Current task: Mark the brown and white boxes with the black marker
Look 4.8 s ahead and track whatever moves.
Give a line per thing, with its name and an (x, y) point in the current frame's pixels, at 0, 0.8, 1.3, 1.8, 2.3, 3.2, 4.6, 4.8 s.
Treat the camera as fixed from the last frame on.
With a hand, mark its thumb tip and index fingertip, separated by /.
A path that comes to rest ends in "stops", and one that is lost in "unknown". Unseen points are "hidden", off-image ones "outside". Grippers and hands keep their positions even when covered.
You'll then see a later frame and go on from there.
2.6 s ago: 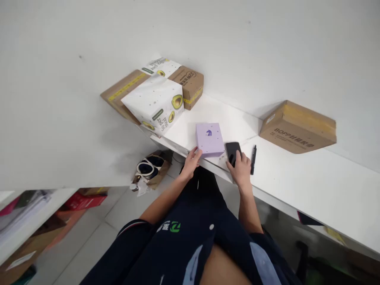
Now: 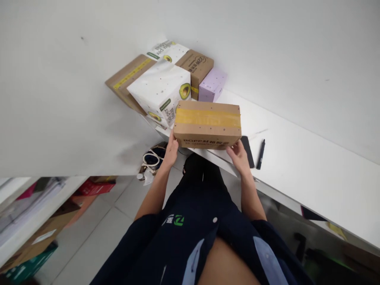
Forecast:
black marker: (261, 154) (261, 154) (261, 154) (261, 154) (261, 154) (310, 163) (276, 146) (282, 146)
brown BOPP cardboard box: (208, 125) (213, 132) (216, 133) (219, 135) (219, 133) stops
left hand: (179, 138)/(180, 128) (189, 143)/(173, 125) (192, 148)/(175, 126) (193, 139)/(192, 129) (208, 146)/(197, 131) (217, 151)/(209, 132) stops
right hand: (227, 146)/(231, 134) (234, 155)/(248, 139) (240, 153)/(253, 138) (249, 147)/(264, 131) (236, 146)/(240, 134) (290, 151)/(293, 149) (262, 138)/(258, 135) (279, 141)/(279, 132)

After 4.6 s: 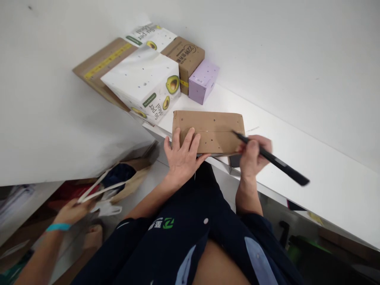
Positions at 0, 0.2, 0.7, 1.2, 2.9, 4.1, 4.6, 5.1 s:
black smartphone: (235, 161) (235, 161) (235, 161) (239, 150) (226, 165) (217, 157) (215, 154) (251, 161)
black marker: (271, 158) (274, 149) (260, 150) (271, 159) stops
brown BOPP cardboard box: (208, 133) (209, 133) (209, 133) (208, 124) stops
left hand: (210, 153)/(200, 135) (210, 152)/(200, 134) (210, 151)/(200, 133) (205, 142)/(201, 124) unknown
right hand: (254, 140)/(250, 137) (270, 142)/(270, 132) (263, 148)/(260, 137) (228, 155)/(243, 142) (228, 163)/(230, 153) (222, 164)/(228, 152) (219, 166)/(228, 149) (221, 175)/(235, 154)

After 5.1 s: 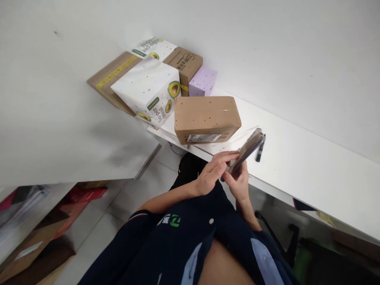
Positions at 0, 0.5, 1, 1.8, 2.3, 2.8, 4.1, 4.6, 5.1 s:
brown BOPP cardboard box: (207, 120) (207, 120) (209, 119) (220, 89) (222, 89) (221, 91) (232, 91) (357, 128) (329, 142)
white avocado-print box: (147, 92) (147, 92) (147, 92) (147, 92) (147, 92) (152, 98) (185, 126) (191, 125) (206, 119)
left hand: (225, 165)/(239, 159) (174, 137)/(168, 130) (177, 125)/(173, 115) (220, 129)/(213, 110) (153, 103)/(131, 82) (153, 116)/(137, 98) (181, 153)/(166, 134) (185, 150)/(173, 130) (188, 141)/(186, 120)
right hand: (221, 169)/(235, 149) (236, 155)/(254, 147) (230, 142)/(240, 133) (223, 110)/(229, 103) (221, 109)/(229, 104) (222, 130)/(225, 126) (221, 94)/(240, 83) (345, 145)/outside (296, 146)/(297, 141)

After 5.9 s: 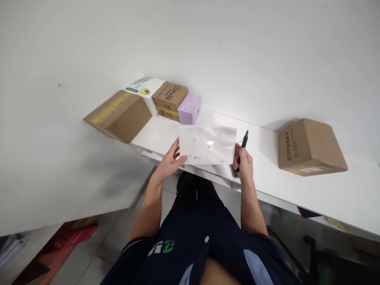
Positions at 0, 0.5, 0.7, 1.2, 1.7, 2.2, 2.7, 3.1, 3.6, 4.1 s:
black marker: (242, 150) (242, 165) (241, 163) (239, 158) (240, 165) (291, 154) (234, 133) (225, 135) (224, 134) (262, 145)
left hand: (187, 155)/(183, 139) (182, 154)/(185, 160) (190, 152)/(185, 157) (192, 159)/(185, 147) (197, 166)/(177, 147) (204, 161)/(201, 152) (211, 159)/(212, 146) (214, 160)/(210, 148) stops
right hand: (240, 148)/(232, 147) (242, 163)/(237, 158) unknown

